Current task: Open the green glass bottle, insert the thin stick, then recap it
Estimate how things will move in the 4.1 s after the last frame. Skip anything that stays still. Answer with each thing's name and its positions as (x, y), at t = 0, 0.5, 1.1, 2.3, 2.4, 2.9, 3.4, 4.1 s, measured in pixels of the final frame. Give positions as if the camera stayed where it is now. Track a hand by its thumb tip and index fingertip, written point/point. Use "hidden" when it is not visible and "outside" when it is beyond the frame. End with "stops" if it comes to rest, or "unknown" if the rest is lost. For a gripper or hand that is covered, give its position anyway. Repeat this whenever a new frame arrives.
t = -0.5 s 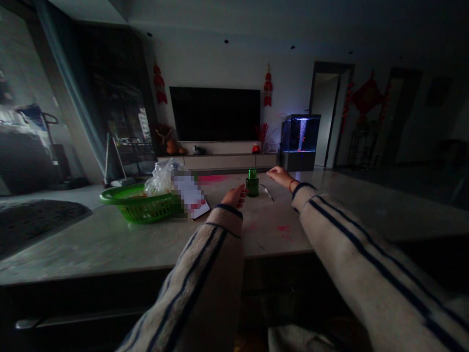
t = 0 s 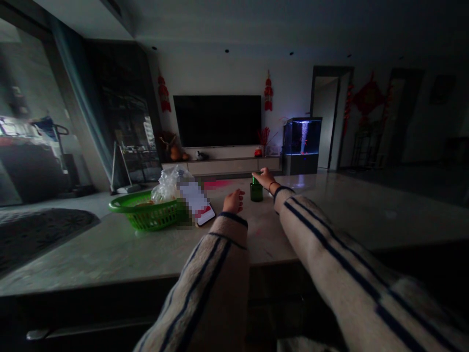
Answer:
green glass bottle with cap: (256, 189) (256, 189) (255, 186) (256, 175) (256, 177) (254, 190) (255, 187) (249, 188)
left hand: (240, 190)/(245, 194) (241, 195)/(245, 198) (241, 194)/(244, 198) (231, 187)/(243, 196) (231, 188)/(243, 197) (232, 191)/(248, 196) (242, 195)/(257, 189) (247, 195)/(253, 187)
right hand: (252, 175)/(259, 171) (249, 191)/(257, 183) (250, 189)/(256, 181) (248, 178)/(255, 167) (249, 180)/(255, 170) (248, 193)/(250, 182) (250, 188)/(253, 177) (251, 141)/(258, 147)

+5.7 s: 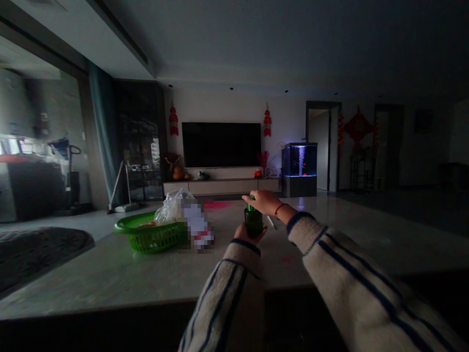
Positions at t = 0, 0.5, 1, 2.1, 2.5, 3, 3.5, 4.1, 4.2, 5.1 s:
right hand: (241, 198)/(250, 202) (250, 201)/(248, 196) (246, 209)/(254, 192) (255, 203)/(259, 192) (247, 211)/(258, 193) (253, 208)/(258, 195) (251, 208)/(259, 196) (252, 207)/(258, 195) (250, 209)/(259, 195) (253, 206)/(257, 195)

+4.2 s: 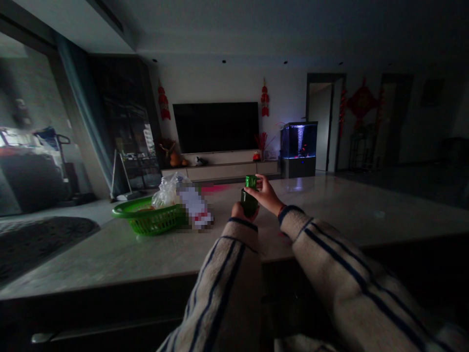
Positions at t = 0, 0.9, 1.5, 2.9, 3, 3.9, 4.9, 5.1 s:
left hand: (245, 201)/(251, 198) (246, 201)/(252, 197) (245, 201)/(251, 196) (248, 199)/(253, 197) (248, 199)/(254, 197) (244, 188)/(254, 192) (246, 194)/(257, 193) (246, 193)/(257, 193)
right hand: (246, 189)/(255, 176) (248, 186)/(252, 175) (252, 186)/(254, 175) (253, 185)/(254, 175) (252, 185)/(254, 175) (259, 179)/(262, 172) stops

